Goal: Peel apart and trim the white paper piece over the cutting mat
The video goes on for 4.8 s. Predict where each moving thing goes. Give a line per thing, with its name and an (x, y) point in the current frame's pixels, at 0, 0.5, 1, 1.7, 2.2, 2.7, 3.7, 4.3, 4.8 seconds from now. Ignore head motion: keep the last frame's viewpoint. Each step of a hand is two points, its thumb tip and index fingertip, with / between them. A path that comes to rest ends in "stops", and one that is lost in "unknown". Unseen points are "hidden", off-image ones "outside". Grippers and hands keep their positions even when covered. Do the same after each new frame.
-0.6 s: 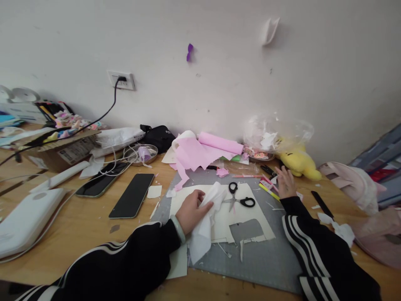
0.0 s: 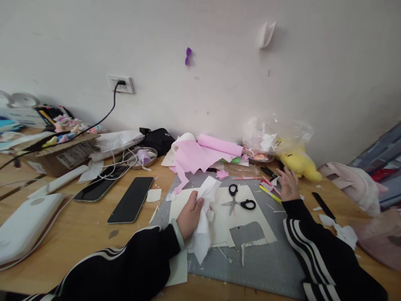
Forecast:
white paper piece: (204, 216) (202, 218) (204, 218) (204, 220) (201, 217) (199, 212) (202, 218) (203, 219) (202, 224)
black-handled scissors: (237, 201) (237, 201) (237, 201) (236, 196) (236, 202) (225, 218) (218, 229) (220, 233) (222, 241)
left hand: (203, 198)/(205, 198) (208, 200)/(210, 198) (211, 208)/(208, 195) (213, 204)/(209, 210) (207, 196)/(205, 205) (202, 192)/(200, 205) (205, 202)/(204, 190) (214, 213)/(214, 193) (216, 222)/(217, 201)
right hand: (283, 178)/(275, 170) (253, 194)/(246, 183) (250, 203)/(239, 196) (241, 204)/(241, 204) (244, 206)/(233, 205) (226, 228)/(217, 220) (222, 220)/(209, 249) (221, 223)/(210, 251) (216, 242)/(215, 255)

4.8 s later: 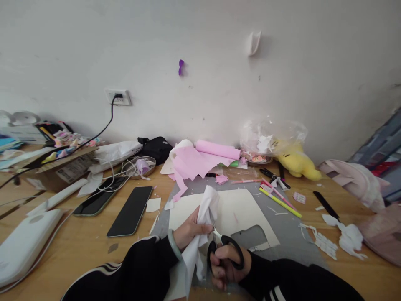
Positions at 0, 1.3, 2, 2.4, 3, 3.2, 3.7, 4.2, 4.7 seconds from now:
white paper piece: (201, 232) (194, 224) (203, 224) (206, 219) (205, 223) (207, 225) stops
black-handled scissors: (222, 248) (228, 238) (235, 209) stops
left hand: (215, 229)/(216, 207) (199, 197)/(200, 212) (211, 202)/(212, 214) (216, 207)/(212, 220) (215, 209)/(211, 222) (214, 208)/(218, 215) (214, 210)/(217, 219) (215, 210)/(222, 220) (216, 212)/(221, 220)
right hand: (216, 250)/(216, 264) (223, 252)/(219, 255) (213, 208)/(212, 225) (220, 212)/(226, 223) (224, 206)/(227, 221) (216, 215)/(216, 222) (217, 220)/(219, 224) stops

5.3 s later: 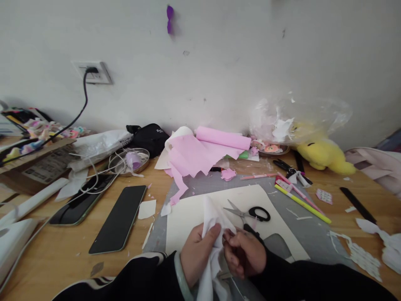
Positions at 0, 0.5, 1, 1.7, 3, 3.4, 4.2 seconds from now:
white paper piece: (214, 246) (217, 245) (216, 243) (211, 242) (210, 238) (217, 245) (212, 239)
left hand: (222, 223)/(224, 237) (226, 228)/(233, 239) (222, 226)/(228, 237) (217, 219)/(218, 230) (213, 215)/(218, 233) (226, 229)/(231, 233) (220, 220)/(221, 232)
right hand: (227, 240)/(227, 242) (229, 240)/(235, 256) (231, 243)/(221, 240) (230, 244)/(228, 243) (232, 252)/(228, 250) (227, 241)/(222, 240) (231, 258)/(227, 252)

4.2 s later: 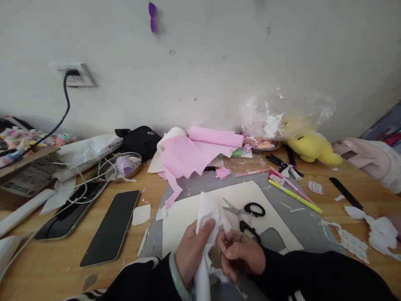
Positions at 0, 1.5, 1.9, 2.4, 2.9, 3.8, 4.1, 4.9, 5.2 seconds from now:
white paper piece: (208, 240) (211, 242) (206, 240) (214, 243) (209, 240) (216, 242) (215, 244) stops
left hand: (215, 220)/(217, 232) (219, 226)/(220, 226) (210, 216)/(211, 222) (220, 226)/(228, 230) (213, 218)/(218, 230) (220, 227)/(227, 224) (229, 242)/(226, 221) (218, 225)/(221, 219) (217, 225)/(220, 219)
right hand: (228, 257)/(224, 251) (226, 241)/(216, 234) (226, 247)/(223, 240) (226, 244)/(211, 235) (225, 242)/(222, 238) (224, 238)/(229, 259) (220, 243)/(215, 247) (228, 247)/(229, 255) (225, 243)/(227, 258)

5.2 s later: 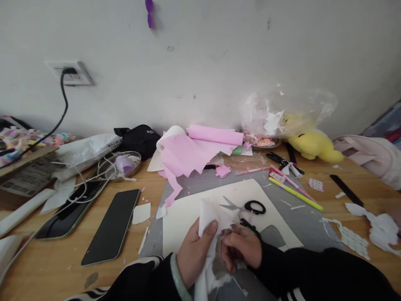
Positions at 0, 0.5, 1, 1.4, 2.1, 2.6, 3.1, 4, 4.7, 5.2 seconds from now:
left hand: (217, 223)/(220, 216) (219, 224)/(221, 217) (218, 225)/(222, 223) (217, 223)/(220, 215) (220, 225)/(223, 218) (216, 222)/(221, 216) (212, 219)/(216, 212) (213, 217)/(217, 211) (212, 216)/(217, 214) (221, 225)/(225, 218)
right hand: (225, 240)/(227, 256) (221, 241)/(227, 260) (227, 245)/(230, 259) (221, 242)/(226, 263) (223, 246)/(227, 269) (222, 243)/(227, 268) (225, 246)/(227, 260) (224, 248)/(223, 251) stops

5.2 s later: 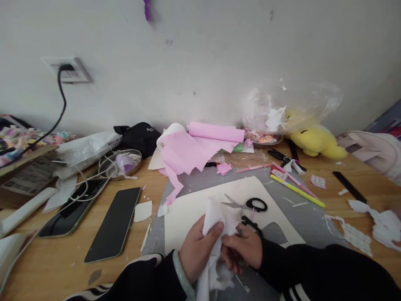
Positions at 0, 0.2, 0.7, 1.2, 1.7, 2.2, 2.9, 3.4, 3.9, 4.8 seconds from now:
left hand: (223, 223)/(227, 216) (221, 222)/(226, 217) (216, 216)/(219, 212) (223, 223)/(228, 218) (216, 216)/(220, 211) (212, 214)/(216, 211) (220, 221)/(222, 229) (224, 225)/(228, 220) (220, 221)/(224, 216) (222, 222)/(226, 219)
right hand: (222, 239)/(226, 248) (225, 240)/(224, 243) (229, 251)/(226, 249) (221, 238)/(225, 248) (226, 242)/(226, 252) (229, 253)/(224, 248) (222, 241)/(222, 253) (222, 242)/(225, 248) (227, 243)/(231, 259) (223, 241)/(226, 248)

